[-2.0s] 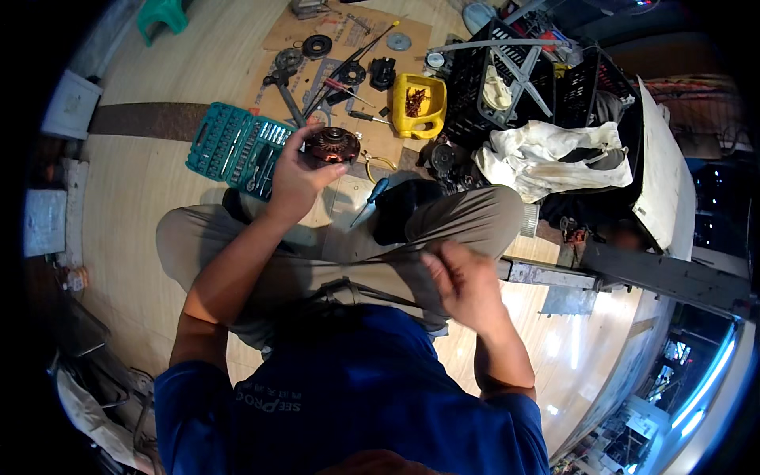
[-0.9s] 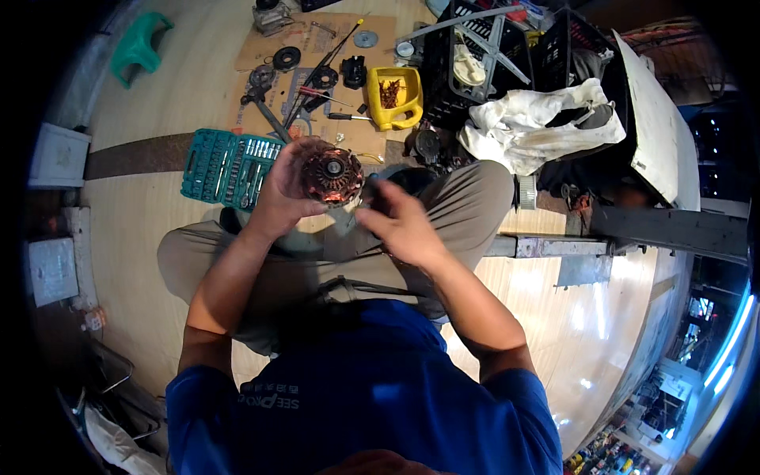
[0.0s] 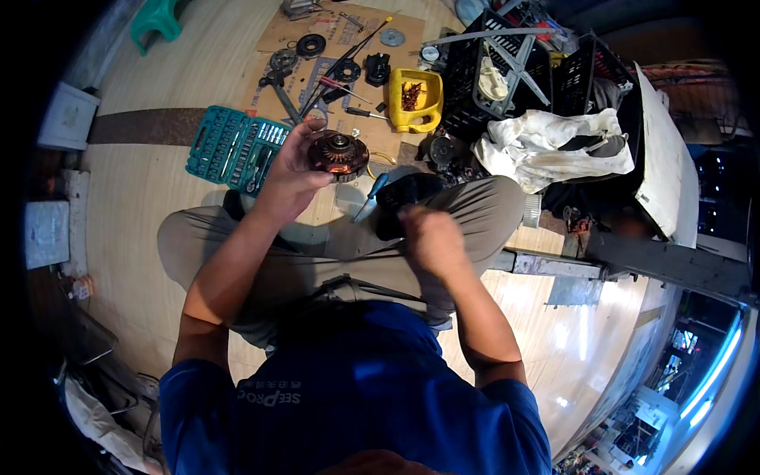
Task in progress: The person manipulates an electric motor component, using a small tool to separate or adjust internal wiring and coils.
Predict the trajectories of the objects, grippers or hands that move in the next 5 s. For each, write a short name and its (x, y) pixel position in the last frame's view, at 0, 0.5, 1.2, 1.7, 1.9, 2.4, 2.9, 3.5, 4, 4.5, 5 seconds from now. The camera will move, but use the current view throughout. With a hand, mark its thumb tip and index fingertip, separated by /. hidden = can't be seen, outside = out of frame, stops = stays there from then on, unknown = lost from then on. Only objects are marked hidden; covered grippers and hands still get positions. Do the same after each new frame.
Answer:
copper-wound motor rotor: (338, 154) (318, 142) (342, 156) (354, 175) (346, 181) (341, 160) (332, 154) (306, 136) (340, 154) (352, 170) (337, 163)
strand of copper wire: (382, 196) (383, 221) (392, 216) (374, 224) (381, 193) (352, 222) (419, 179) (387, 248) (383, 218) (371, 199) (368, 217)
left hand: (327, 178)/(323, 123) (332, 168)/(310, 120) (339, 187)/(327, 122) (346, 211)/(341, 137) (340, 217)/(340, 144) (343, 194)/(328, 131) (342, 187)/(328, 130) (327, 155)/(293, 120) (335, 181)/(321, 123) (344, 205)/(336, 135) (338, 197)/(327, 135)
right hand: (405, 222)/(411, 225) (433, 288)/(430, 280) (493, 352)/(496, 334) (367, 205)/(358, 202) (394, 192)/(386, 200) (360, 260)/(360, 257) (482, 194)/(484, 185) (422, 312)/(420, 310) (496, 311)/(495, 296) (370, 205)/(365, 199) (384, 247)/(379, 240)

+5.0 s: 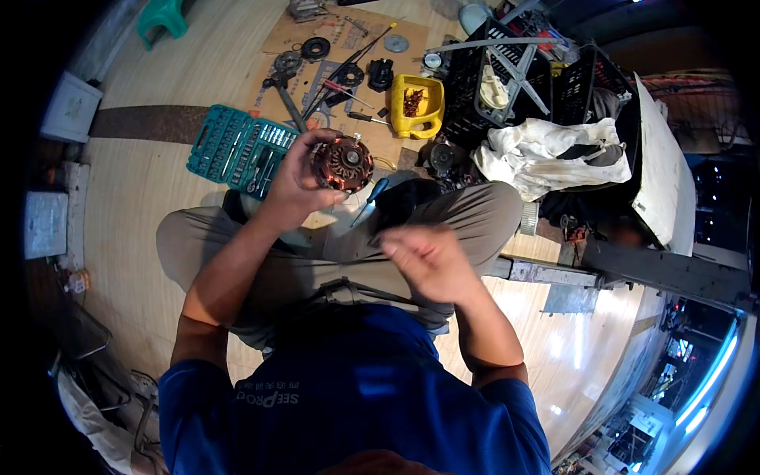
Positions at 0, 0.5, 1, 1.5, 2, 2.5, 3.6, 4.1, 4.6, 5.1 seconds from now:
copper-wound motor rotor: (343, 164) (332, 151) (353, 174) (312, 134) (339, 150) (345, 174) (326, 148) (331, 153) (299, 134) (340, 161)
strand of copper wire: (373, 217) (355, 235) (431, 197) (396, 241) (385, 210) (374, 195) (353, 220) (424, 186) (364, 243) (426, 210)
left hand: (343, 197)/(334, 136) (345, 180)/(323, 132) (344, 205)/(344, 138) (330, 158)/(301, 123) (332, 179)/(322, 126) (334, 210)/(329, 142) (338, 177)/(313, 133) (337, 185)/(325, 134) (320, 152)/(289, 127) (325, 186)/(326, 134)
right hand: (388, 248)/(383, 240) (368, 257)/(366, 250) (495, 200)/(497, 190) (444, 305)/(441, 300) (485, 309)/(486, 285) (375, 202)/(366, 207) (368, 248)/(368, 242) (486, 206)/(489, 199) (391, 283)/(388, 276) (509, 256)/(510, 247)

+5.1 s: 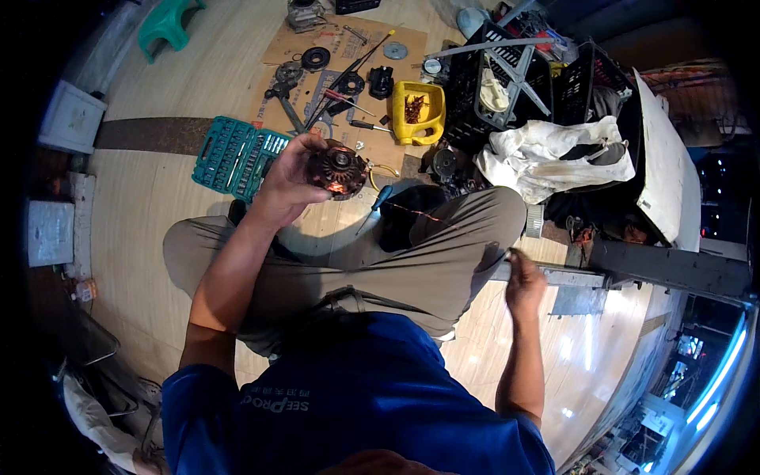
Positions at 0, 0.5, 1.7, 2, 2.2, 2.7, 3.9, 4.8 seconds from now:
copper-wound motor rotor: (338, 170) (329, 156) (344, 166) (339, 162) (328, 161) (334, 165) (328, 162) (319, 154)
strand of copper wire: (427, 216) (441, 212) (445, 228) (430, 217) (430, 230) (390, 220) (342, 217) (401, 183)
left hand: (325, 196)/(324, 144) (334, 188)/(322, 136) (329, 190)/(334, 137) (322, 187)/(328, 132) (315, 187)/(320, 130) (322, 194)/(321, 134) (347, 191)/(320, 150) (338, 186)/(317, 139)
right hand: (513, 259)/(513, 250) (545, 257)/(545, 249) (563, 292)/(564, 284) (536, 296)/(536, 290) (534, 318)/(534, 317) (534, 317)/(532, 300) (352, 239)/(352, 234) (471, 209)/(471, 196)

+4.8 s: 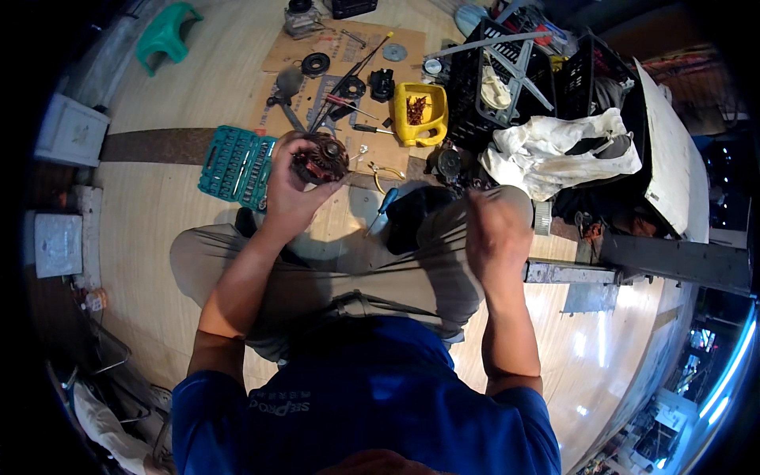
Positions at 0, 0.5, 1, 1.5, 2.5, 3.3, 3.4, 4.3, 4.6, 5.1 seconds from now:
copper-wound motor rotor: (321, 159) (293, 143) (322, 162) (285, 144) (316, 152) (337, 182) (329, 175) (317, 157) (325, 163) (337, 165)
strand of copper wire: (404, 185) (367, 210) (424, 186) (389, 204) (388, 241) (376, 192) (368, 199) (367, 188) (394, 173) (369, 189)
left hand: (340, 191)/(318, 144) (292, 160)/(273, 127) (312, 193)/(307, 132) (309, 158)/(277, 133) (309, 179)/(298, 129) (329, 213)/(325, 154) (331, 209)/(322, 150) (309, 178)/(298, 139) (315, 188)/(309, 139) (323, 195)/(318, 140)
right hand: (475, 210)/(474, 196) (424, 256)/(424, 247) (502, 196)/(503, 188) (487, 255)/(486, 255) (530, 335)/(531, 320) (383, 199)/(382, 206) (379, 212)/(378, 216) (399, 227)/(394, 211) (440, 198)/(435, 177) (367, 213)/(371, 194)

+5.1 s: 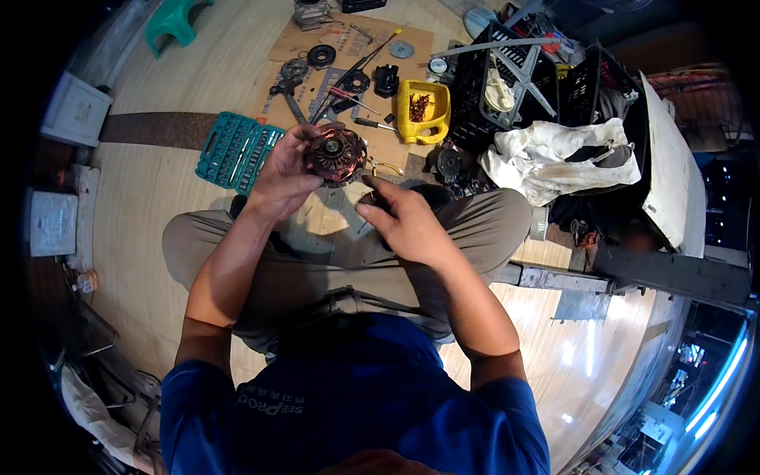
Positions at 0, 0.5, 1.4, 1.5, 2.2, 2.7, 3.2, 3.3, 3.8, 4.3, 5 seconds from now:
copper-wound motor rotor: (336, 154) (340, 165) (317, 141) (316, 140) (326, 147) (328, 155) (335, 163) (336, 161) (341, 156) (329, 147) (316, 140)
strand of copper wire: (367, 180) (371, 180) (344, 188) (347, 188) (387, 180) (366, 192) (362, 183) (362, 184) (355, 191) (352, 210) (454, 220)
left hand: (321, 183)/(319, 128) (323, 192)/(324, 134) (318, 161)/(302, 128) (314, 160)/(300, 127) (314, 166)/(312, 121) (317, 176)/(320, 127) (329, 185)/(328, 134) (331, 184)/(329, 134) (335, 178)/(340, 138) (323, 164)/(323, 125) (309, 150)/(311, 122)
right hand: (364, 205)/(369, 187) (373, 189)/(372, 183) (358, 230)/(357, 222) (364, 228)/(362, 220) (431, 216)/(429, 201) (368, 233)/(374, 209) (366, 195)/(363, 198) (366, 199)/(364, 200) (361, 207)/(359, 203) (361, 246)/(362, 241) (496, 208)/(491, 205)

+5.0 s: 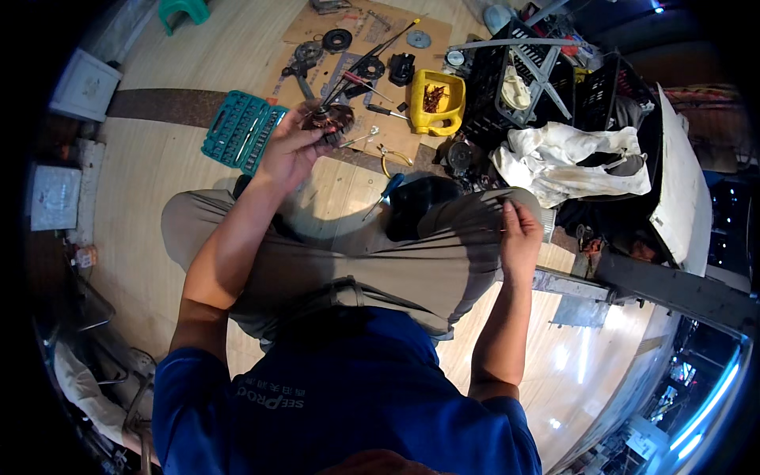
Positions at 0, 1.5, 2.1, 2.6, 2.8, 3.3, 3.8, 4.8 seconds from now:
copper-wound motor rotor: (327, 121) hidden hidden (274, 165) (274, 165) (274, 165) hidden hidden
strand of copper wire: (463, 214) (503, 208) (344, 124) (320, 117) (324, 116) (312, 122) (327, 106) hidden
left hand: (318, 131)/(323, 103) (310, 127)/(307, 123) (320, 90)/(349, 93) (293, 77)/(310, 78) (285, 73)/(302, 74) (280, 68)/(297, 64) (292, 67)/(301, 69) (312, 100)/(310, 109)
right hand: (507, 205)/(502, 202) (509, 190)/(501, 183) (351, 128)/(345, 123) (344, 137)/(342, 133) (347, 134)/(347, 132) (330, 143)/(330, 141) (346, 130)/(341, 134) (335, 106)/(345, 117)

